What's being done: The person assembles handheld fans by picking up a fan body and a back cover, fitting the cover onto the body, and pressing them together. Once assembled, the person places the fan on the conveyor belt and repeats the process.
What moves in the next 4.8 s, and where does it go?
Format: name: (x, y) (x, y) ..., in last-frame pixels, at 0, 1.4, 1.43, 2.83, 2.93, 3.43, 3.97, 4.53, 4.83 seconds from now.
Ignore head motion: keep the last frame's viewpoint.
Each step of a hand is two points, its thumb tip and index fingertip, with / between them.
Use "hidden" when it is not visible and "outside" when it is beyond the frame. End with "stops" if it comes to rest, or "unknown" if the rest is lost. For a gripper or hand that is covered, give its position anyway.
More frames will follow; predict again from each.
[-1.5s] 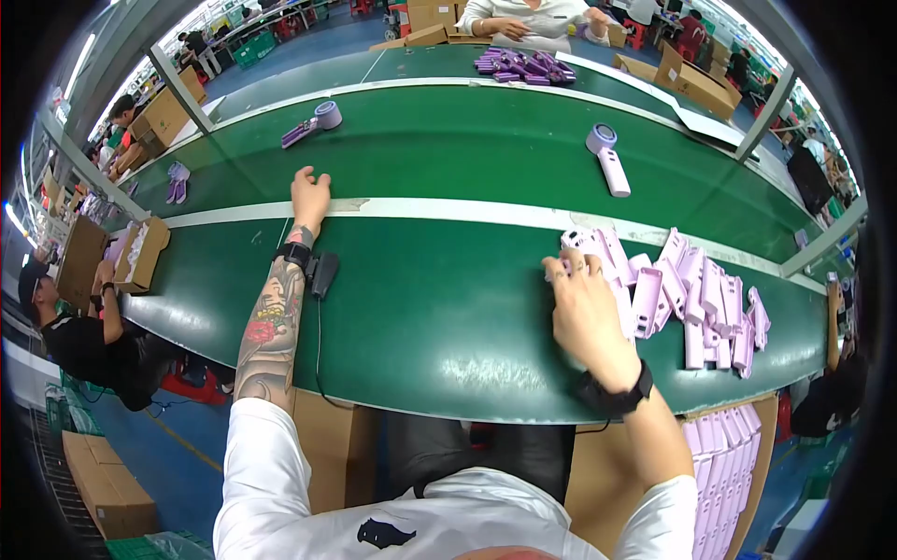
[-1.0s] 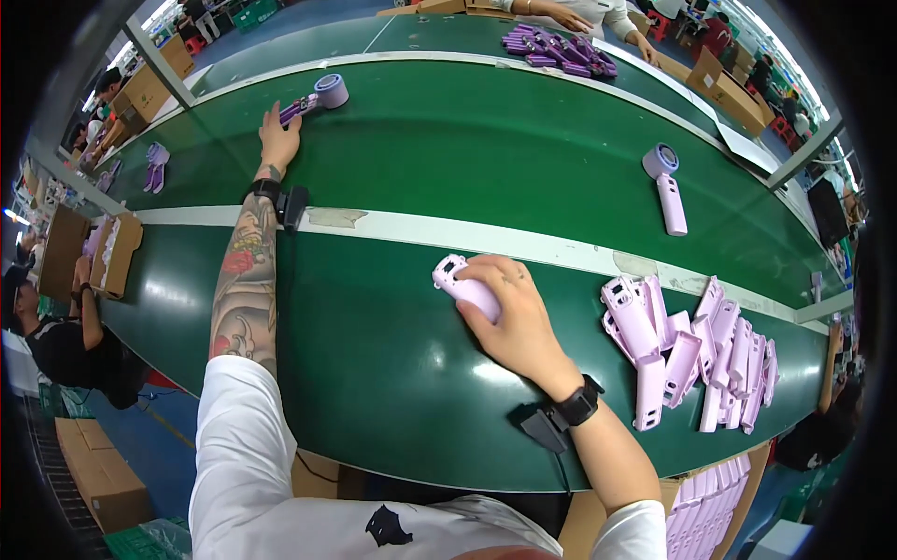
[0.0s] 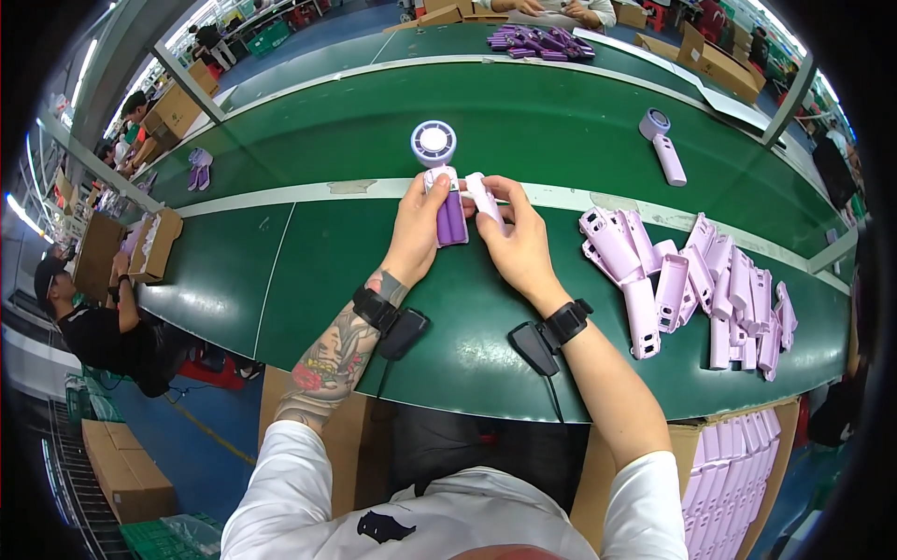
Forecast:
lilac handheld fan body: (442, 182) (439, 178) (442, 178) (485, 140) stops
lilac fan back cover: (485, 203) (454, 202) (454, 199) (487, 152) stops
lilac fan back cover: (642, 318) (642, 318) (642, 318) (642, 318) (642, 318) (639, 283) (471, 192) stops
left hand: (439, 174)/(455, 175) (485, 209)/(470, 183) (484, 209)/(469, 182) (478, 207)/(485, 203) (474, 208)/(481, 204) (469, 192)/(480, 192) (445, 179)/(463, 180) (436, 179)/(454, 176) (438, 180)/(453, 176)
right hand: (482, 215)/(489, 181) (467, 230)/(474, 178) (466, 227)/(473, 181) (594, 170)/(592, 151) (617, 202)/(622, 175) (630, 290)/(649, 232) (488, 183)/(501, 162) (477, 195)/(487, 173) (474, 201)/(479, 181)

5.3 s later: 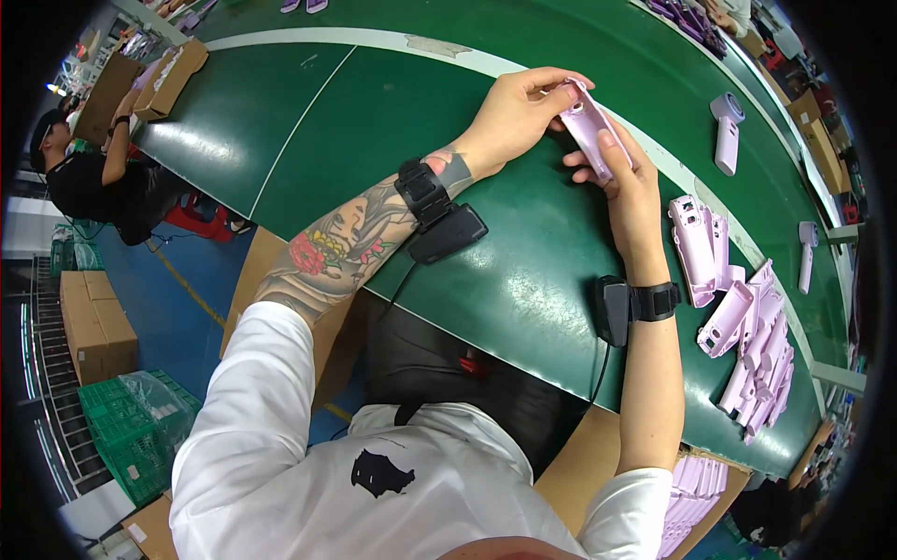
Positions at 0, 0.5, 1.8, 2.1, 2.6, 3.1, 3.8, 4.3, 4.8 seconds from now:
lilac handheld fan body: outside outside outside outside outside outside (619, 81) (596, 59) (609, 79)
lilac fan back cover: (591, 130) (592, 127) (612, 126) (610, 126) (609, 122) (600, 116) (592, 129) (576, 119) (573, 132)
left hand: (575, 91)/(591, 91) (576, 97)/(591, 86) (557, 72)/(602, 39) (541, 67)/(603, 37) outside outside (532, 70)/(560, 78) (570, 95)/(580, 82) (584, 118)/(594, 104)
right hand: (604, 137)/(586, 114) (611, 133)/(593, 108) (612, 134)/(604, 108) (606, 135)/(602, 107) (600, 136)/(609, 109) (601, 137)/(609, 112) (582, 149)/(598, 109) (556, 151)/(584, 105) (548, 158)/(601, 98)

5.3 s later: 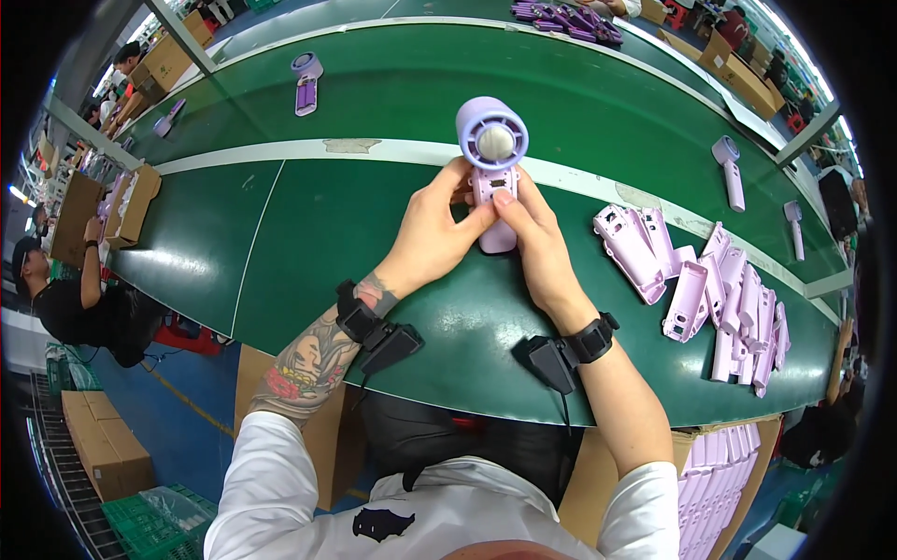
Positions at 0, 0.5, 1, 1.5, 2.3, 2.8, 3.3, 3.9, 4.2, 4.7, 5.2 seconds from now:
lilac handheld fan body: (493, 174) (490, 179) (462, 169) (509, 160) (569, 146) (651, 116) stops
lilac fan back cover: (496, 210) (485, 218) (484, 198) (507, 191) (571, 166) (654, 133) stops
lilac handheld fan body: (306, 85) (306, 85) (306, 85) (306, 85) (306, 85) (394, 74) (468, 161) (414, 170) (430, 163) (454, 160) (426, 139)
lilac fan back cover: (629, 252) (629, 252) (629, 252) (629, 252) (629, 243) (628, 238) (617, 230) (624, 234) (620, 234) (538, 193) (488, 174)
left hand: (500, 209)/(487, 162) (511, 219)/(494, 154) (505, 208)/(494, 158) (525, 223)/(506, 159) (377, 110)/(347, 98) (387, 90)/(377, 93) (462, 122)/(484, 134) (460, 138)/(478, 150) (462, 137)/(480, 148) (458, 134)/(480, 138) (469, 142)/(491, 136)
right hand: (499, 197)/(493, 160) (513, 186)/(475, 187) (490, 214)/(496, 157) (521, 178)/(490, 172) (587, 146)/(557, 141) (618, 253)/(630, 207) (624, 251)/(623, 206) (624, 261)/(629, 213) (624, 253)/(630, 209) (536, 185)/(530, 165) (482, 188)/(492, 138)

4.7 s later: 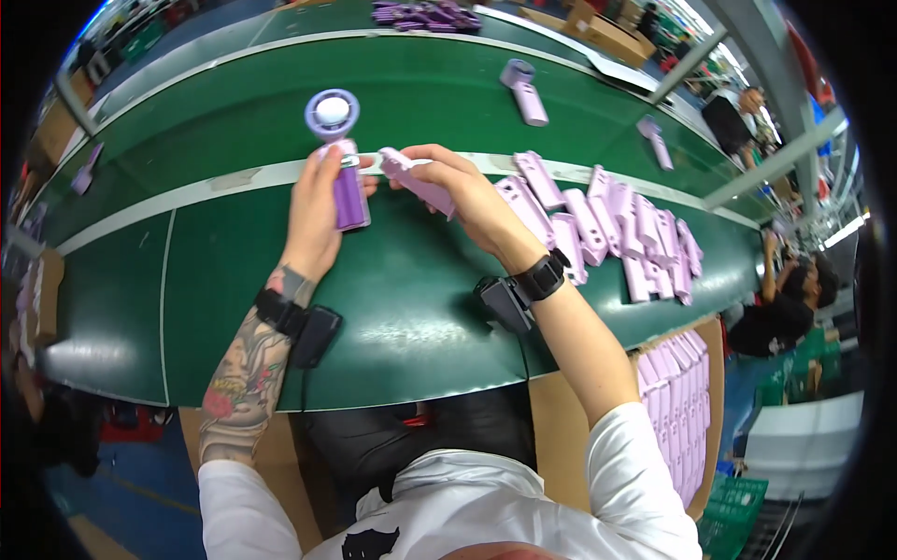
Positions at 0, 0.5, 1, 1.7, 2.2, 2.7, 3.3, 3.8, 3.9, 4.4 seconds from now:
lilac handheld fan body: (342, 161) (338, 147) (353, 147) (386, 143) (389, 151) (363, 162) (416, 123) (413, 139) (399, 144) (401, 148)
lilac fan back cover: (418, 183) (369, 178) (368, 178) (380, 174) (393, 182) (388, 180) (435, 140) (414, 167) (399, 175) (406, 182)
left hand: (334, 148)/(355, 148) (346, 153)/(365, 143) (367, 162)/(364, 146) (406, 202)/(375, 144) (412, 211)/(385, 136) (376, 189)/(374, 161) (363, 177)/(373, 167) (412, 205)/(399, 150) (414, 208)/(390, 142) (418, 213)/(386, 144)
right hand: (414, 178)/(405, 162) (364, 193)/(366, 145) (365, 204)/(371, 145) (389, 168)/(366, 164) (409, 144)/(374, 155) (373, 191)/(384, 156) (449, 133)/(413, 137) (418, 161)/(388, 161) (406, 156)/(377, 161) (417, 147)/(381, 159)

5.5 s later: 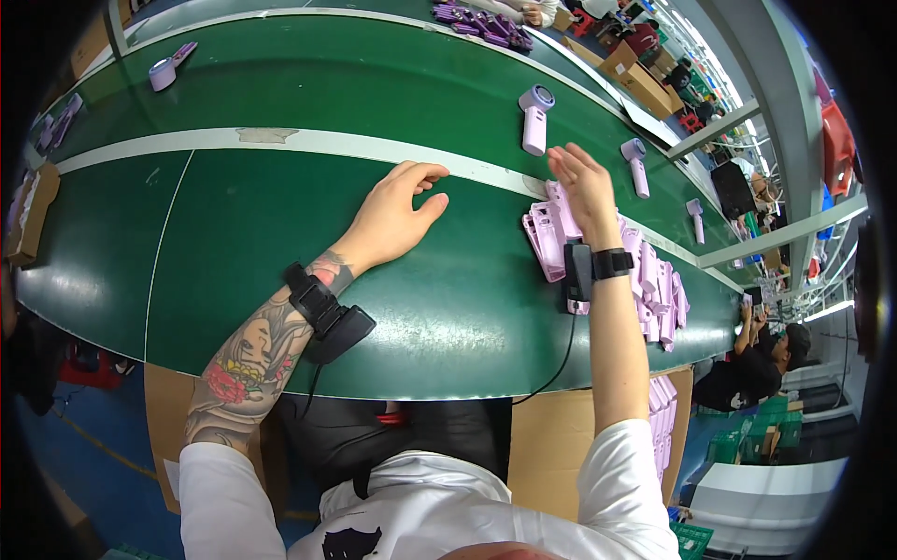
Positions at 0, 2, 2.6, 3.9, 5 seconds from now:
lilac handheld fan body: (171, 66) (208, 62) (380, 142) (431, 138) (494, 125)
lilac fan back cover: hidden (462, 153) (445, 156) (422, 167) (477, 148)
left hand: (443, 198)/(444, 174) (209, 67)/(199, 72) (319, 105)/(356, 109) (432, 179)/(420, 146) (435, 188)/(429, 147)
right hand: (570, 145)/(561, 138) (459, 157)/(457, 148) (430, 166)/(433, 143) (413, 190)/(416, 145) (453, 154)/(474, 136)

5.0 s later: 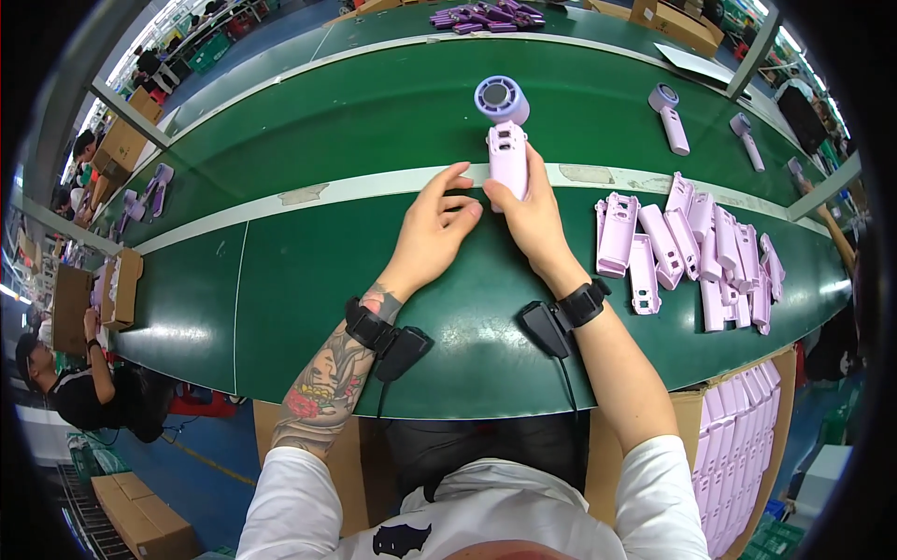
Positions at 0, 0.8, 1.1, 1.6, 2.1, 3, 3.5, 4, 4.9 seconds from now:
lilac handheld fan body: (506, 134) (524, 126) (539, 120) (621, 111) stops
lilac fan back cover: (507, 161) (522, 148) (544, 138) (629, 135) stops
lilac fan back cover: (617, 234) (617, 234) (617, 234) (617, 234) (523, 209) (500, 220) (510, 203) (511, 199) (501, 196)
left hand: (482, 211)/(468, 168) (471, 205)/(475, 185) (476, 202)/(480, 187) (476, 201)/(484, 194) (465, 190)/(476, 190) (456, 191)/(465, 194) (463, 197)/(471, 199) (460, 195)/(470, 200) (457, 201)/(467, 208)
right hand: (490, 171)/(512, 144) (518, 160)/(536, 143) (556, 151)/(554, 143) (634, 201)/(642, 183) (513, 174)/(505, 183) (496, 179)/(495, 199) (506, 172)/(494, 177) (509, 176)/(499, 173) (497, 195)/(489, 184)

